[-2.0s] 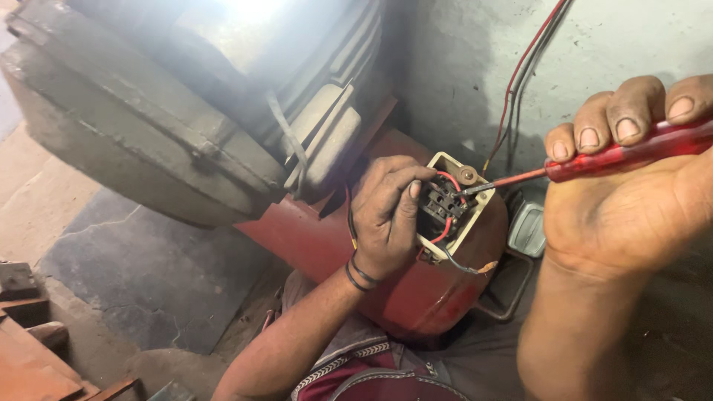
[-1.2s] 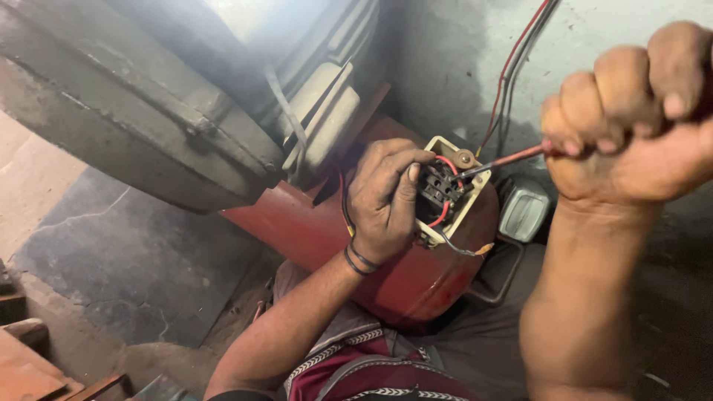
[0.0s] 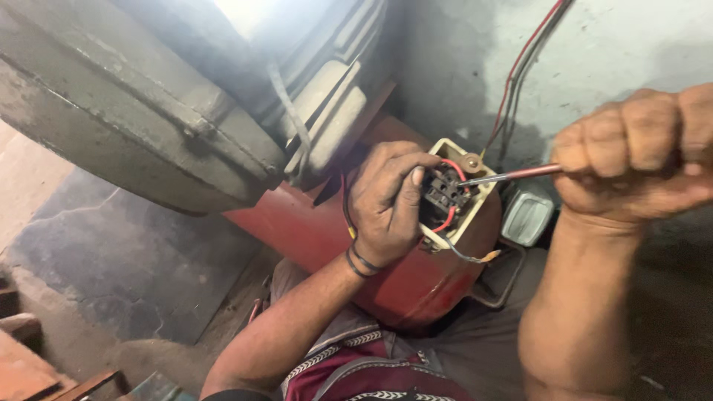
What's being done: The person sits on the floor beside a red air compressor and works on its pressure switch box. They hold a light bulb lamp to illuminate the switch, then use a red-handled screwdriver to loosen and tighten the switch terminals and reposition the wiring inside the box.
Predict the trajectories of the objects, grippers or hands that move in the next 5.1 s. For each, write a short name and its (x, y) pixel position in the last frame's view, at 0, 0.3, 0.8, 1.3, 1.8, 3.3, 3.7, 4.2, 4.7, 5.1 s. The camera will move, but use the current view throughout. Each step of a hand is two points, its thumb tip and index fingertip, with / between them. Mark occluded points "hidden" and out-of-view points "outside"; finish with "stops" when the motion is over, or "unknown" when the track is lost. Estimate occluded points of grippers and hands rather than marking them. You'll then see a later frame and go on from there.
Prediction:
red-handled screwdriver: (590, 164) (595, 161) (598, 158) hidden hidden (608, 162) (610, 163) (610, 155) (603, 170) (603, 165)
right hand: outside/(676, 152) outside/(678, 188) outside/(675, 193) unknown

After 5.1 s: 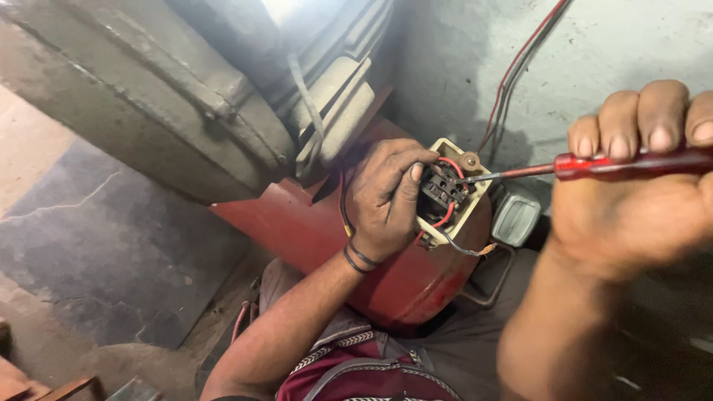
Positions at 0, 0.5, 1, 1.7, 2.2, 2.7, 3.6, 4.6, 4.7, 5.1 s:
red-handled screwdriver: (588, 166) (593, 161) (589, 168) (591, 159) (589, 164) (587, 153) (581, 159) (596, 171) (597, 171) (596, 202)
left hand: (420, 165)/(429, 157) (418, 163)/(428, 155) (419, 165)/(429, 156) (417, 162)/(429, 152) (419, 159)/(429, 150) (419, 160)/(428, 151) (442, 179)/(446, 160) (463, 163)/(457, 156) (463, 174)/(456, 167) (452, 177)/(448, 163)
right hand: outside/(642, 181) outside/(653, 157) outside/(646, 183) outside/(656, 157) outside/(672, 143) outside/(684, 136) outside/(642, 148) unknown

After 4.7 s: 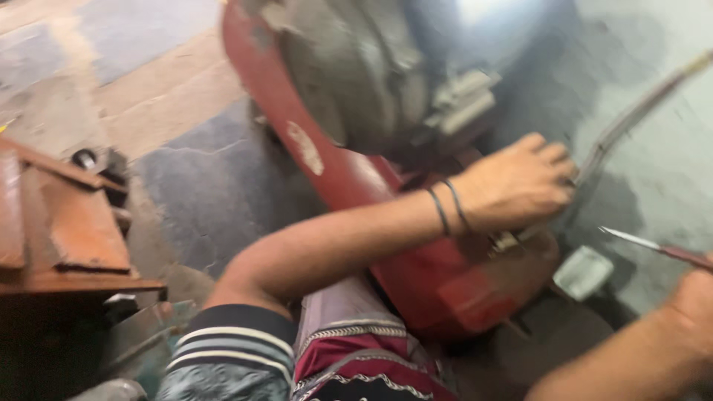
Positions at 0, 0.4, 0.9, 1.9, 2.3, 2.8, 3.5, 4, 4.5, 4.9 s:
red-handled screwdriver: (693, 258) (685, 288) (682, 290) (671, 291) (671, 299) (677, 289) (689, 271) (601, 213) (684, 196) (657, 196)
left hand: (548, 207)/(542, 201) (537, 204)/(537, 192) (528, 202)/(539, 196) (537, 189)/(538, 178) (455, 211)/(470, 200) (268, 259)/(270, 254) (279, 272)/(270, 268) (284, 281)/(278, 275) (283, 272)/(279, 270) (301, 271)/(293, 271)
right hand: outside outside outside outside outside/(711, 297) unknown

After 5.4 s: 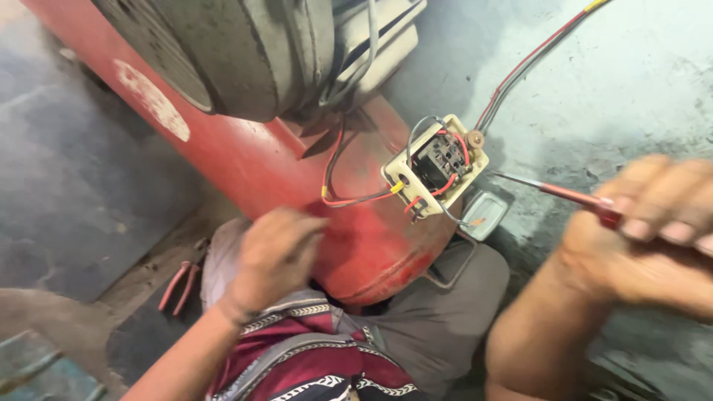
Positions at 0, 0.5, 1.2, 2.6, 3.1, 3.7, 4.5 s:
red-handled screwdriver: (610, 211) (564, 220) (481, 218) (382, 258) (366, 239) (412, 264) (450, 273)
dark wire with stripped copper end: (418, 126) hidden hidden (369, 187) (369, 187) hidden hidden
left hand: (316, 238)/(319, 223) (454, 150)/(470, 134) (447, 149)/(458, 137) (355, 222)/(354, 207) (365, 211)/(369, 204) (229, 235)/(227, 228) (117, 287)/(102, 277)
right hand: outside/(674, 233) outside/(611, 243) (525, 253)/(503, 241) (376, 227)/(377, 200) (384, 202)/(384, 198) (440, 214)/(432, 221) (492, 248)/(472, 263)

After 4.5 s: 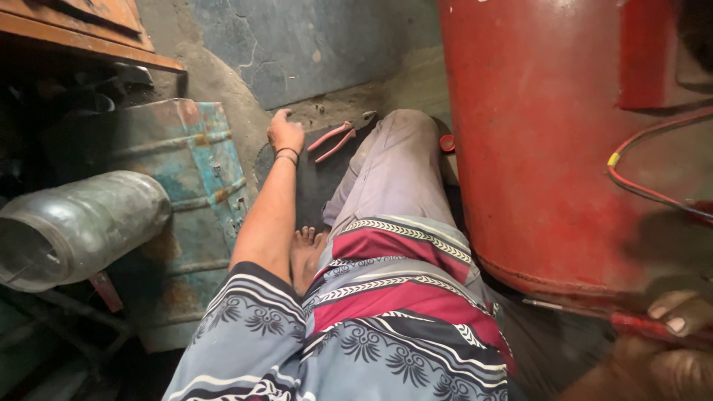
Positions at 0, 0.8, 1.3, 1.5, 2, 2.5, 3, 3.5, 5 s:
red-handled screwdriver: (629, 322) outside (609, 354) (615, 358) (617, 359) (633, 360) outside outside outside
left hand: (300, 111)/(293, 93) (540, 165)/(563, 156) outside outside outside (639, 219)/(633, 210) (573, 208)/(607, 198) (587, 211)/(617, 202) (584, 211)/(618, 202)
right hand: outside/(669, 334) (667, 372)/(671, 380) (619, 334)/(615, 332) (620, 336)/(620, 336) (622, 343)/(620, 337) (642, 355)/(638, 342) outside outside unknown

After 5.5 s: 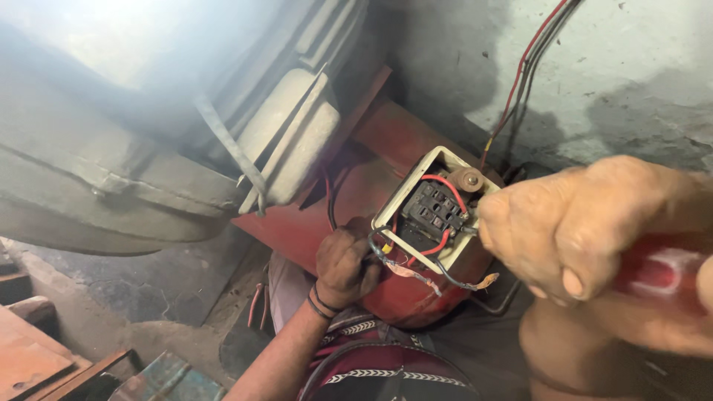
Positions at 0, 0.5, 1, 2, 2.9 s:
red-handled screwdriver: (613, 262) (576, 208) (583, 210) (566, 249) (604, 267)
right hand: outside/(595, 272) (675, 244)/(603, 184) (672, 194)/(618, 168) (611, 323)/(556, 209) (697, 256)/(607, 256)

